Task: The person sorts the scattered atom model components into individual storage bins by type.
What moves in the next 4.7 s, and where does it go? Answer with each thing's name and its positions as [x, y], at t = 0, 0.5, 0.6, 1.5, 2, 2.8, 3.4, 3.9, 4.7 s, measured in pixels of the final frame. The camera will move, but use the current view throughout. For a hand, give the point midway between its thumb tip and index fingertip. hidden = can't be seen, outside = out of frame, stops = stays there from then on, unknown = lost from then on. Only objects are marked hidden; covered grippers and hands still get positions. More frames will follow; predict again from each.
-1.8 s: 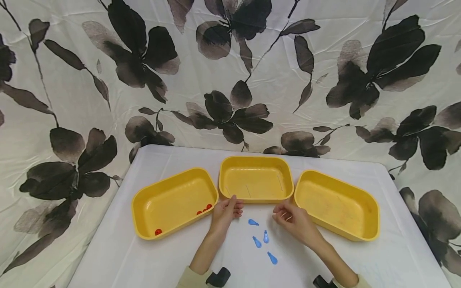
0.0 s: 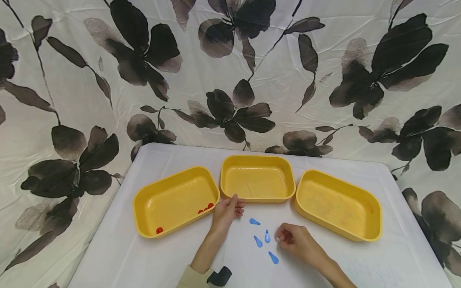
thin clear stick: hidden [276, 230] [276, 227] [271, 207] [268, 197] [263, 188] stops
right hand: [272, 239] [269, 226] [268, 225] [263, 201] [260, 189] [255, 176] [254, 179] [254, 183] [255, 184]

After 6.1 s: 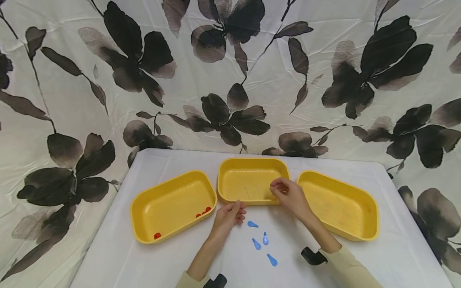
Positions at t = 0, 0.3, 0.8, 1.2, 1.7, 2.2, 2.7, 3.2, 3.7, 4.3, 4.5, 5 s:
blue teardrop-shaped piece: [253, 224] [253, 224] [253, 224] [253, 224] [250, 223] [251, 224] [248, 224] [246, 223] [254, 220] [260, 216] [262, 214] [267, 212]
left hand: [236, 204] [241, 207] [248, 213] [251, 215] [253, 217] [252, 221] [248, 223] [247, 222] [249, 219] [255, 215] [258, 214] [264, 207]
right hand: [263, 187] [270, 188] [282, 190] [297, 190] [315, 192] [335, 196] [352, 199] [364, 201] stops

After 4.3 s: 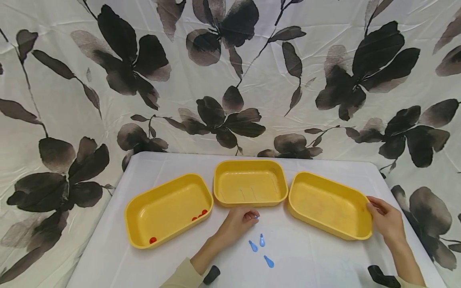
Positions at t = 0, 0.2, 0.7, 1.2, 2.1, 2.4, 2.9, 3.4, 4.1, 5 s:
blue teardrop-shaped piece: [256, 218] [259, 216] [264, 214] [274, 206] [286, 200] [291, 198] [300, 198] [304, 199] [313, 202] hidden
left hand: [252, 217] [255, 216] [260, 209] [270, 200] [283, 192] [287, 190] [296, 191] [300, 194] [305, 203] [303, 205]

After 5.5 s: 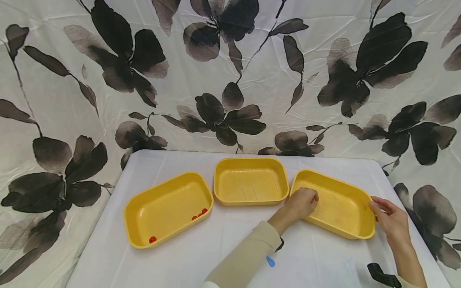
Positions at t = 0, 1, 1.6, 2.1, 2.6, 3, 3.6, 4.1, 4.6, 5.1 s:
blue teardrop-shaped piece: [256, 248] [256, 248] [256, 248] [256, 248] [256, 248] [256, 248] [254, 247] [255, 247] [262, 240] [268, 231]
left hand: [309, 201] [299, 203] [291, 207] [277, 212] [264, 220] [257, 226] [253, 245] [251, 249] [254, 243] [261, 231]

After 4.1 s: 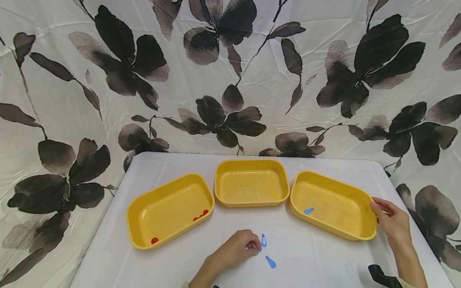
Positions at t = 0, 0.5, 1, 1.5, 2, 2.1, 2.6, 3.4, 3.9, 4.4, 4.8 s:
blue teardrop-shaped piece: [256, 248] [262, 241] [268, 232] [275, 220] [281, 209] [282, 207] [294, 196] [307, 194] [313, 196] [313, 198] hidden
left hand: [252, 249] [255, 243] [262, 232] [270, 218] [278, 206] [279, 204] [289, 195] [301, 192] [307, 194] [304, 198] [303, 202]

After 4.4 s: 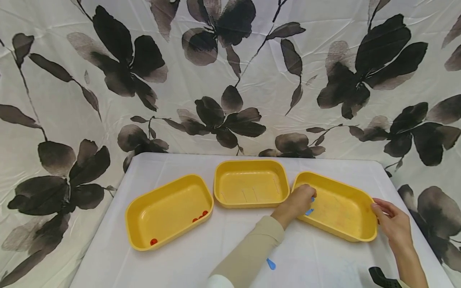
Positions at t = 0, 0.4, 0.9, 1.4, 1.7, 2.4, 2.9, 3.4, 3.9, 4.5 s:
blue teardrop-shaped piece: [313, 199] hidden hidden hidden hidden [304, 205] stops
left hand: [304, 199] [303, 203] [302, 204] [304, 200] [305, 200] [299, 202] [291, 205] [279, 209] [265, 215] [257, 230]

